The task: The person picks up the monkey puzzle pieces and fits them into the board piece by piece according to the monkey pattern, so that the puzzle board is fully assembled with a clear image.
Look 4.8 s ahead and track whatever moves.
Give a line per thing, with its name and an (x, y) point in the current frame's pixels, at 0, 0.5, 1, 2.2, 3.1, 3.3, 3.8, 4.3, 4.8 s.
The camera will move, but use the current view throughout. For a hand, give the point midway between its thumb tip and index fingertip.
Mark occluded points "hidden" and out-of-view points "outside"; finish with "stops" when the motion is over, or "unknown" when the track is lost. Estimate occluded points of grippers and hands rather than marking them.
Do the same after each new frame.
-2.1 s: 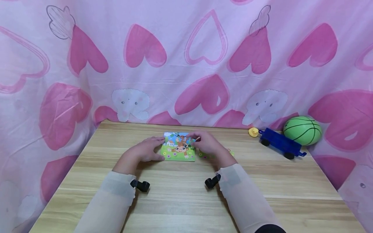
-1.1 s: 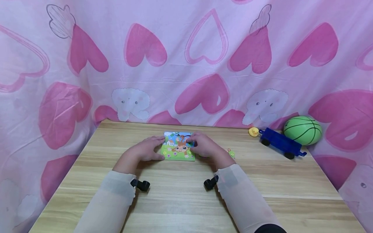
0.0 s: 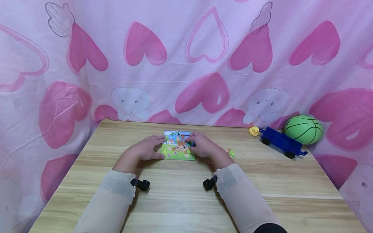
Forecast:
right hand: (187, 145) (186, 145) (189, 146) (185, 145) (187, 145) (192, 139) (205, 146) (204, 151) (203, 152)

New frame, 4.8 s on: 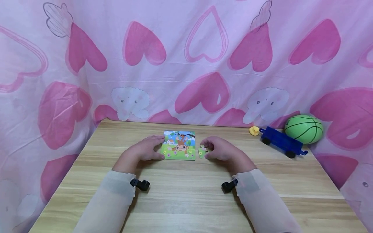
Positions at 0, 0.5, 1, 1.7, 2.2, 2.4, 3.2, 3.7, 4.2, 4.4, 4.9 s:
green puzzle piece with yellow flower: (203, 152) (200, 150) (182, 149) (167, 151) stops
right hand: (203, 152) (201, 147) (182, 146) (168, 147) (167, 150) (167, 151) (167, 152) (168, 151) (169, 151) (168, 151) (189, 140)

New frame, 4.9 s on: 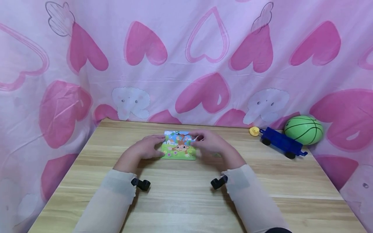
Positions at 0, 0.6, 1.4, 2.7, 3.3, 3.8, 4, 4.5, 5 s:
green puzzle piece with pink flower: (218, 153) (218, 153) (216, 152) (179, 150) (178, 152) stops
right hand: (190, 140) (217, 146) (216, 152) (178, 146) (177, 152) (177, 153) (176, 153) (176, 153) (180, 151)

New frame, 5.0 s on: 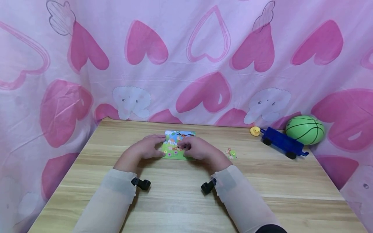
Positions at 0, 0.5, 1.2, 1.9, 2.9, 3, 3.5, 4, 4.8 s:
green and orange puzzle piece: (231, 153) (231, 153) (231, 153) (231, 151) (201, 148) (198, 148) (189, 151) stops
right hand: (181, 150) (207, 140) (232, 150) (230, 152) (202, 145) (200, 145) (189, 147) (188, 150) (188, 152)

